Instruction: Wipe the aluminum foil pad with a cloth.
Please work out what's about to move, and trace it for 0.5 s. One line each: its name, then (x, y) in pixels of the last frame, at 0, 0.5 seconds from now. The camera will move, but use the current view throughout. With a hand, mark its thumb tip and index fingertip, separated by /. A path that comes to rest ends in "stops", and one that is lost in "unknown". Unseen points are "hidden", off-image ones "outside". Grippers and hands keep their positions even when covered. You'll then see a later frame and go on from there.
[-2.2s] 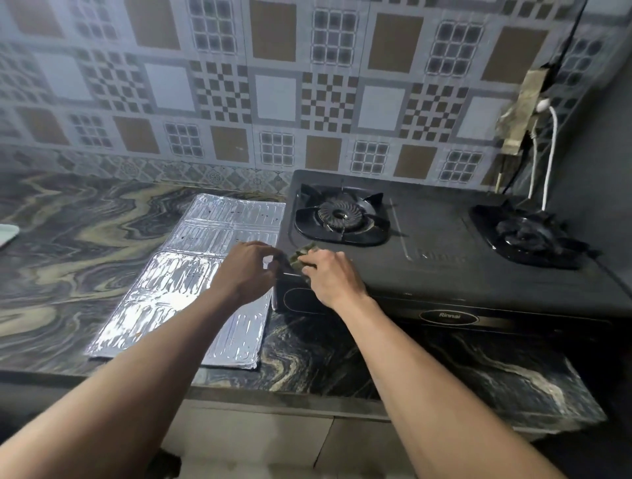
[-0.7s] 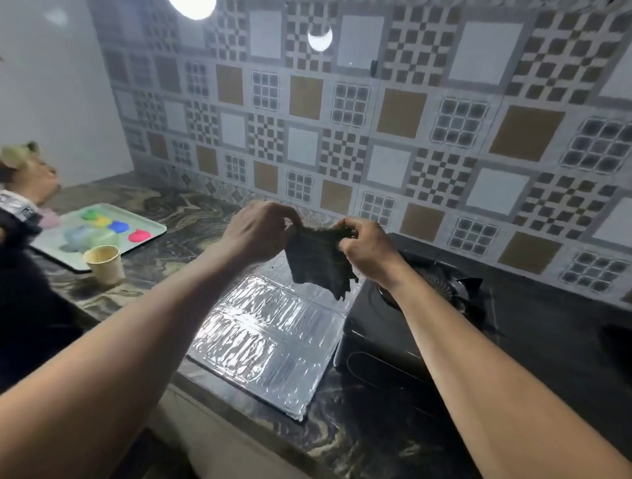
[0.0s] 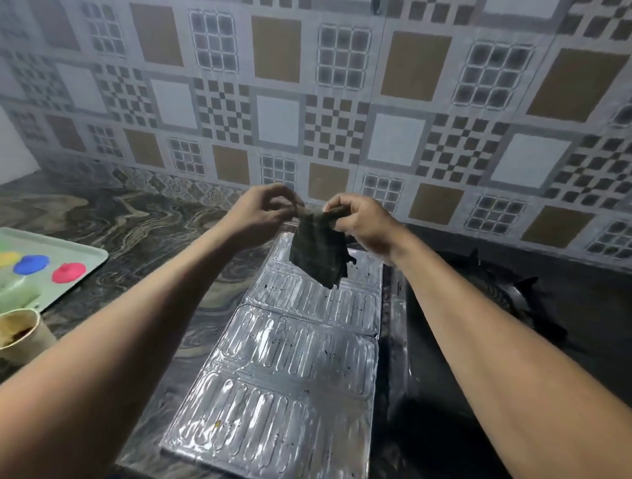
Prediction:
dark green striped cloth: (320, 247) (314, 225)
left hand: (299, 211)/(302, 209) (296, 207)/(297, 189)
right hand: (334, 226)/(324, 220) (318, 203)/(314, 187)

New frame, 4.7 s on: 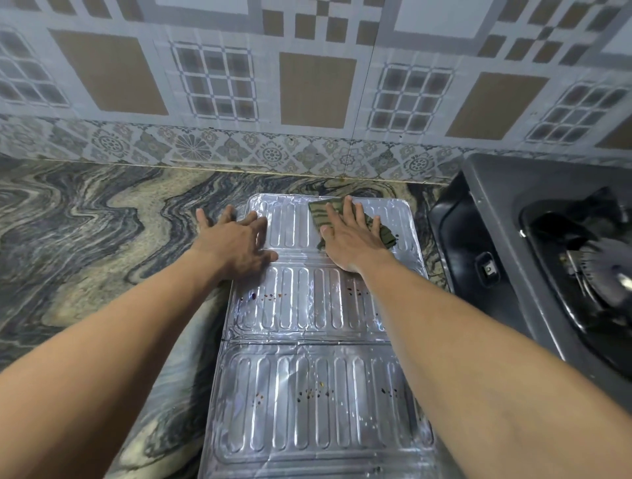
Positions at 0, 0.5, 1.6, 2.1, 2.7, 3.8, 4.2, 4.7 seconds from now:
dark green striped cloth: (351, 223) (369, 223) (386, 247) (345, 249) (309, 253) (297, 276) (293, 281) (290, 298)
left hand: (281, 250)/(267, 211) (282, 250)/(274, 207) (257, 280)/(257, 233) (258, 285)/(255, 238) (247, 290)/(250, 244) (251, 348)/(239, 262) stops
right hand: (327, 224)/(330, 202) (344, 222)/(353, 200) (356, 245)/(372, 221) (315, 256)/(318, 225) (277, 263)/(278, 231) (270, 295)/(258, 261) (282, 305)/(241, 282) (302, 321)/(238, 304)

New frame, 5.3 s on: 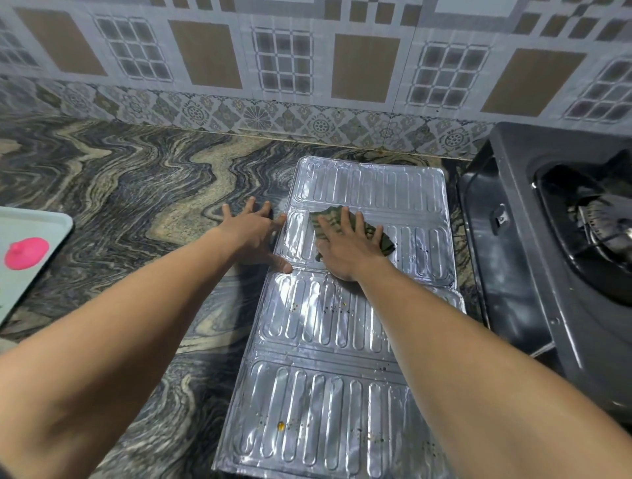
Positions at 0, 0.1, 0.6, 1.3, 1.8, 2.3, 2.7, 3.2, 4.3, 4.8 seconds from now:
dark green striped cloth: (351, 232) (353, 233) (366, 233) (384, 236) (418, 244) (392, 242) (383, 240) (324, 252) (359, 290) (404, 297)
left hand: (292, 269)/(287, 211) (296, 269)/(293, 211) (313, 275)/(308, 218) (331, 285)/(322, 229) (327, 287)/(324, 228) (325, 285)/(324, 228) (311, 284)/(307, 230) (299, 290)/(299, 238) (278, 279)/(295, 240) (277, 280)/(296, 243)
right hand: (321, 239)/(321, 212) (325, 237)/(325, 214) (339, 240)/(339, 212) (350, 242)/(357, 215) (386, 242)/(403, 217) (376, 253)/(382, 217) (376, 258)/(372, 218) (351, 268)/(318, 238) (347, 313)/(342, 264) (375, 302)/(387, 269)

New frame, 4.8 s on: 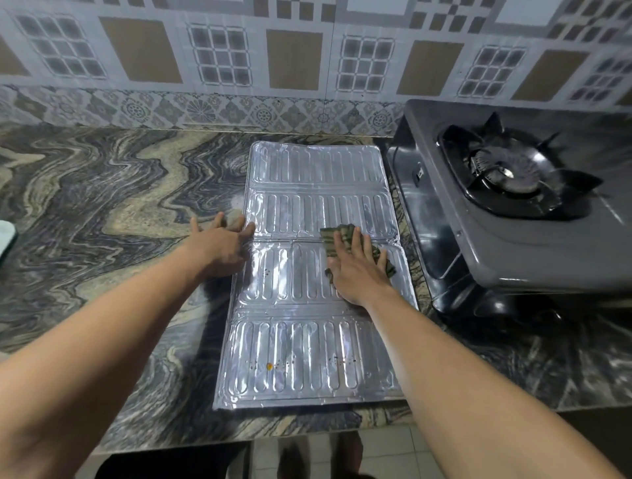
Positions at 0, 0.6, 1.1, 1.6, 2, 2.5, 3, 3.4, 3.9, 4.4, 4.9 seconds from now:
dark green striped cloth: (355, 249) (371, 253) (376, 267) (373, 258) (372, 261) (352, 279) (298, 274) (294, 289) (322, 293) (374, 288) (374, 289)
left hand: (244, 253)/(256, 219) (250, 279)/(252, 239) (245, 291)/(252, 245) (252, 293)/(250, 252) (255, 295)/(249, 254) (256, 296)/(248, 253) (254, 296)/(249, 255) (243, 297)/(247, 254) (240, 301)/(246, 255) (241, 304)/(248, 254) (269, 334)/(252, 284)
right hand: (333, 257)/(339, 229) (349, 261)/(356, 233) (351, 274)/(364, 245) (350, 272)/(358, 238) (352, 274)/(358, 243) (329, 294)/(328, 258) (295, 297)/(260, 262) (307, 308)/(255, 289) (317, 318)/(292, 279) (360, 309)/(352, 266) (360, 310)/(352, 266)

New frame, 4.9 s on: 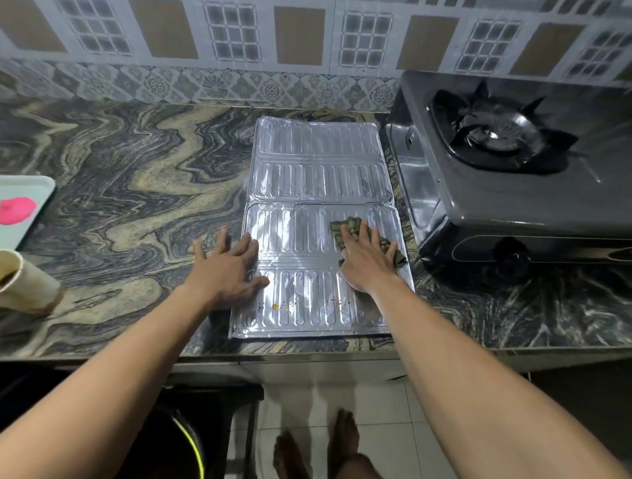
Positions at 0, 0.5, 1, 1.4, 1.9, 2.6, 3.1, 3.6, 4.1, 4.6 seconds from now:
dark green striped cloth: (365, 241) (375, 260) (373, 266) (373, 265) (362, 270) (287, 293) (306, 306) (335, 294) (370, 292) (371, 303)
left hand: (270, 273)/(256, 232) (271, 274)/(258, 233) (266, 280)/(255, 238) (262, 283)/(257, 239) (252, 280)/(255, 243) (236, 278)/(255, 246) (237, 284)/(254, 245) (256, 279)/(267, 245) (273, 290)/(270, 250) (272, 290)/(271, 253)
right hand: (352, 259)/(347, 221) (352, 271)/(359, 239) (350, 274)/(357, 246) (349, 275)/(357, 246) (336, 277)/(338, 247) (291, 323)/(248, 291) (307, 338)/(275, 299) (327, 324)/(309, 277) (357, 310)/(349, 268) (355, 327)/(356, 279)

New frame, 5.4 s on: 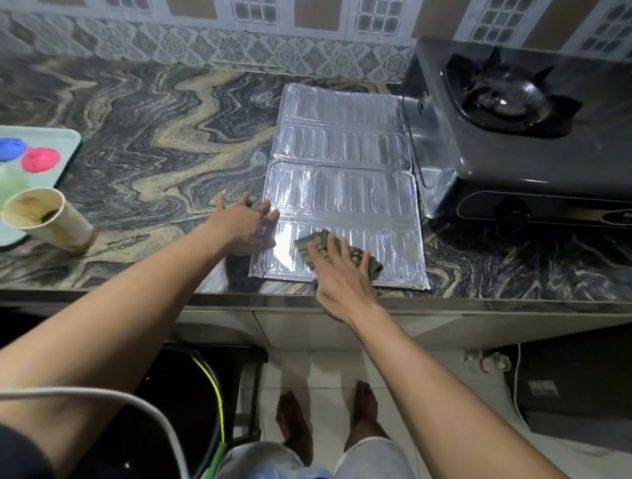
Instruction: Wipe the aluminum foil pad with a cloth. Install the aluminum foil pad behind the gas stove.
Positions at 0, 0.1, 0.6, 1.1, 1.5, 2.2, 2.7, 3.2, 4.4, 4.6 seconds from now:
dark green striped cloth: (336, 253) (318, 256) (317, 265) (373, 261) (394, 263) (403, 270) (403, 280) (427, 259) outside outside
left hand: (278, 241)/(280, 211) (277, 241)/(280, 211) (275, 231)/(279, 211) (317, 256)/(318, 225) (334, 258)/(337, 234) (369, 243)/(366, 236) (381, 247)/(382, 242) (424, 231)/(421, 234) outside outside
right hand: (316, 281)/(313, 235) (304, 284)/(295, 240) (308, 281)/(294, 254) (359, 269)/(351, 247) (382, 264)/(376, 243) (400, 250)/(395, 245) (416, 253)/(406, 246) (472, 230)/(443, 232) outside outside

